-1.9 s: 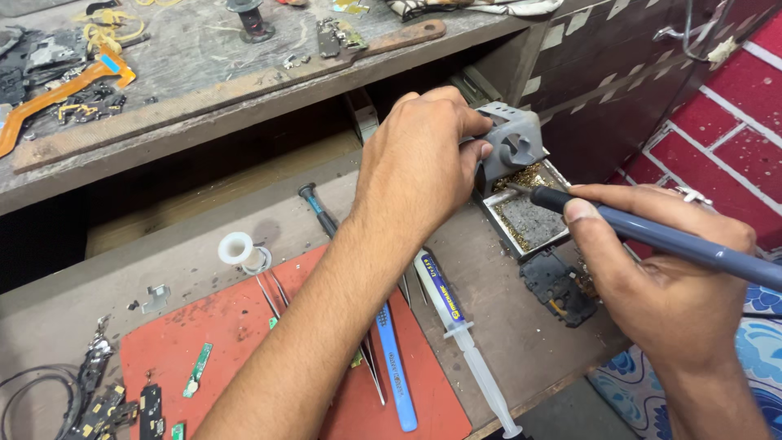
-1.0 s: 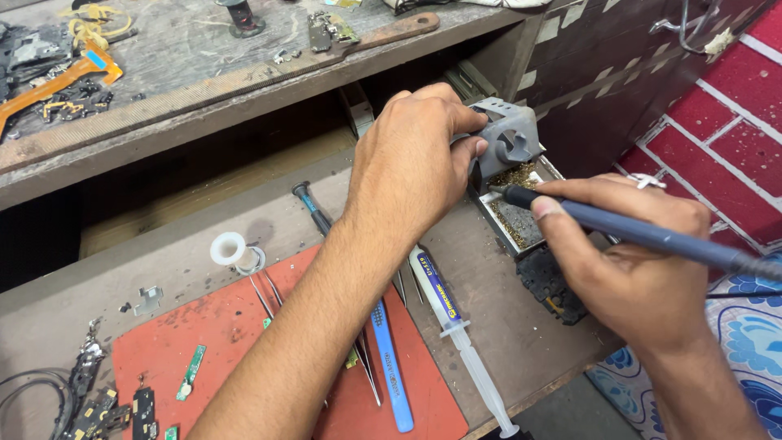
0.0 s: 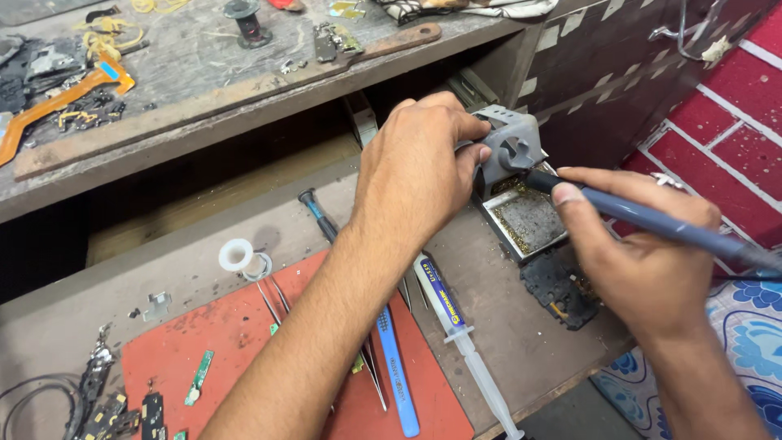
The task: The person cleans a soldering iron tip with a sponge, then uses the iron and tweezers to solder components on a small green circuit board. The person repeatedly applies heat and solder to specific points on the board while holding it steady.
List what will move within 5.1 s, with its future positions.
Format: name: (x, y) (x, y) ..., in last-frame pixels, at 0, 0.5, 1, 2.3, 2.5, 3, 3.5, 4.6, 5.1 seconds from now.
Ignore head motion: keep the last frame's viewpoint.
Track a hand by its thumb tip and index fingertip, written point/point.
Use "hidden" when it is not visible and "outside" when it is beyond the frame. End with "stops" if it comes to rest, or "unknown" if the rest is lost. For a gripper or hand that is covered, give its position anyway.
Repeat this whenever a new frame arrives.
blue-handled soldering iron: (635, 215) (626, 213) (699, 227) (615, 234) (621, 219) (619, 216) (638, 202) (628, 211) (623, 222)
right hand: (566, 192)/(567, 171) (557, 192)/(553, 171) (714, 207)/(667, 214) (544, 194)/(545, 175) (550, 191)/(552, 165) (549, 198)/(545, 180) (567, 178)/(563, 161) (566, 191)/(556, 174) (556, 203)/(547, 188)

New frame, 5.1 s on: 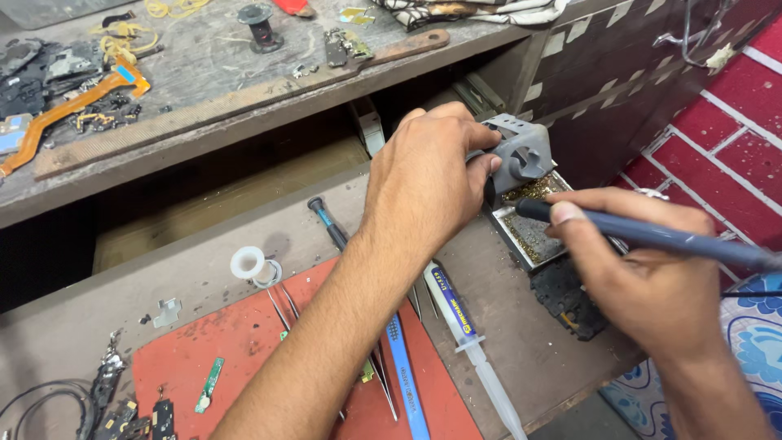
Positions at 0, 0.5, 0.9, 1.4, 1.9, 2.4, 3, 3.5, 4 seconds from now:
blue-handled soldering iron: (632, 231) (635, 235) (631, 232) (698, 248) (623, 266) (535, 271) (443, 331) (444, 333) (542, 302)
white solder wire spool: (254, 268) (254, 268) (254, 268) (254, 268) (254, 268) (230, 264) (284, 311) (297, 321) (247, 307)
left hand: (493, 162)/(493, 143) (495, 162)/(495, 142) (494, 162)/(494, 142) (493, 170)/(496, 146) (260, 257)/(251, 193) (242, 276)/(228, 238) (307, 324)/(295, 268) (316, 367)/(294, 262) (277, 341)/(185, 207)
right hand: (564, 211)/(554, 197) (565, 211)/(563, 195) (564, 203)/(565, 182) (712, 220)/(652, 235) (576, 262)/(561, 243) (487, 260)/(458, 241) (354, 337)/(362, 283) (372, 329)/(384, 272) (517, 281)/(482, 250)

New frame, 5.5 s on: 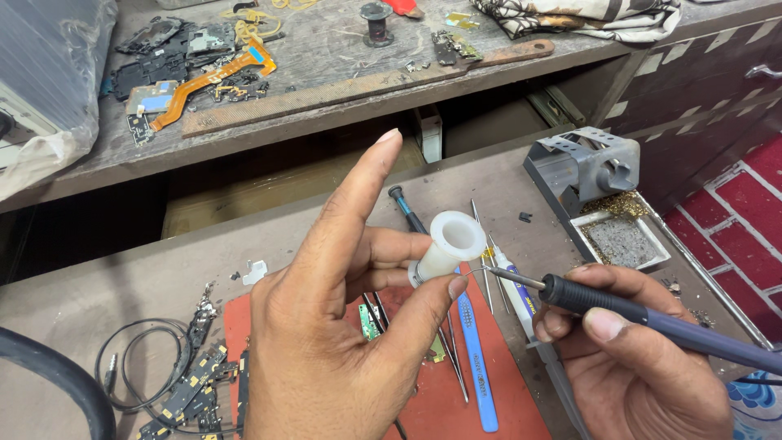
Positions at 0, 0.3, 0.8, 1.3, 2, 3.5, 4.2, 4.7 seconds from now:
blue-handled soldering iron: (666, 326) (666, 326) (663, 326) (659, 325) (658, 324) (646, 316) (644, 305) (643, 308)
white solder wire spool: (444, 251) (443, 251) (423, 245) (426, 246) (430, 251) (405, 254) (400, 262) (405, 262)
left hand: (453, 281)/(385, 132) (448, 279)/(380, 127) (432, 274)/(364, 121) (432, 274)/(364, 123) (440, 272)/(371, 121) (411, 282)/(355, 130) (404, 287)/(348, 138) (413, 287)/(356, 139)
right hand: (606, 322)/(580, 277) (607, 325)/(579, 277) (603, 320)/(576, 276) (599, 323)/(575, 278) (594, 320)/(571, 278) (590, 312)/(565, 269) (594, 308)/(565, 266) (584, 308)/(558, 266)

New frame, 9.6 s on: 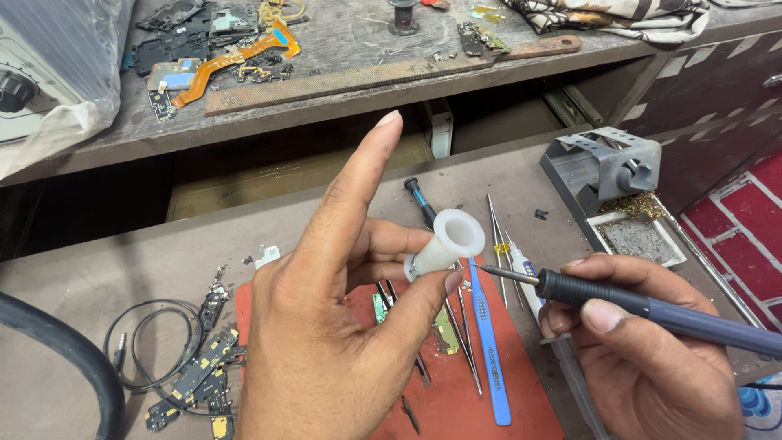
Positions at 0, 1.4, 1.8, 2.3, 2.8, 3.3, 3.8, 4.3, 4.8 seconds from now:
blue-handled soldering iron: (665, 315) (663, 316) (660, 316) (662, 314) (672, 290) (674, 288) (662, 292) (640, 299) (648, 300)
white solder wire spool: (445, 247) (438, 242) (439, 245) (405, 218) (326, 198) (328, 209) stops
black tweezers: (389, 298) (389, 298) (389, 298) (389, 298) (389, 298) (389, 298) (389, 298) (405, 333) (378, 271)
left hand: (441, 276)/(385, 116) (436, 269)/(372, 109) (439, 266)/(376, 112) (405, 254)/(360, 108) (336, 211)/(320, 184) (339, 226)/(317, 156) (350, 283)/(362, 229) (392, 335)/(417, 330) (389, 336)/(366, 277)
right hand: (604, 313)/(577, 270) (598, 312)/(571, 269) (595, 311)/(567, 269) (600, 309)/(574, 267) (638, 271)/(587, 236) (640, 266)/(589, 231) (630, 272)/(580, 241) (606, 285)/(564, 255) (621, 281)/(573, 250)

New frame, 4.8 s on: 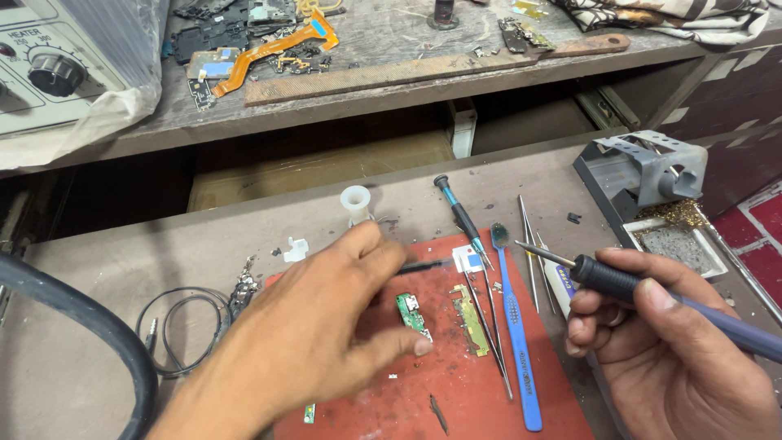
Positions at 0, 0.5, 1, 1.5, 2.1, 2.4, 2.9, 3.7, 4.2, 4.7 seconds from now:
blue-handled soldering iron: (689, 310) (686, 310) (673, 320) (657, 331) (651, 331) (651, 331) (652, 332) (648, 337) (597, 374) (580, 375)
black tweezers: (412, 268) (433, 272) (386, 233) (404, 263) (395, 329) stops
small green circuit board with ports: (413, 317) (439, 300) stops
left hand: (415, 333)/(393, 273) (443, 341)/(420, 275) (383, 270)/(395, 237) (419, 288)/(426, 271) (406, 342)/(428, 313) (409, 342)/(428, 314) (409, 343)/(428, 315) (403, 341)/(426, 315) stops
right hand: (659, 290)/(608, 255) (657, 292)/(607, 258) (625, 299)/(591, 267) (597, 310)/(568, 278) (589, 311)/(563, 279) (591, 310)/(562, 278) (590, 312)/(564, 279) (587, 319)/(559, 285) (518, 354)/(522, 314) (507, 358)/(505, 327)

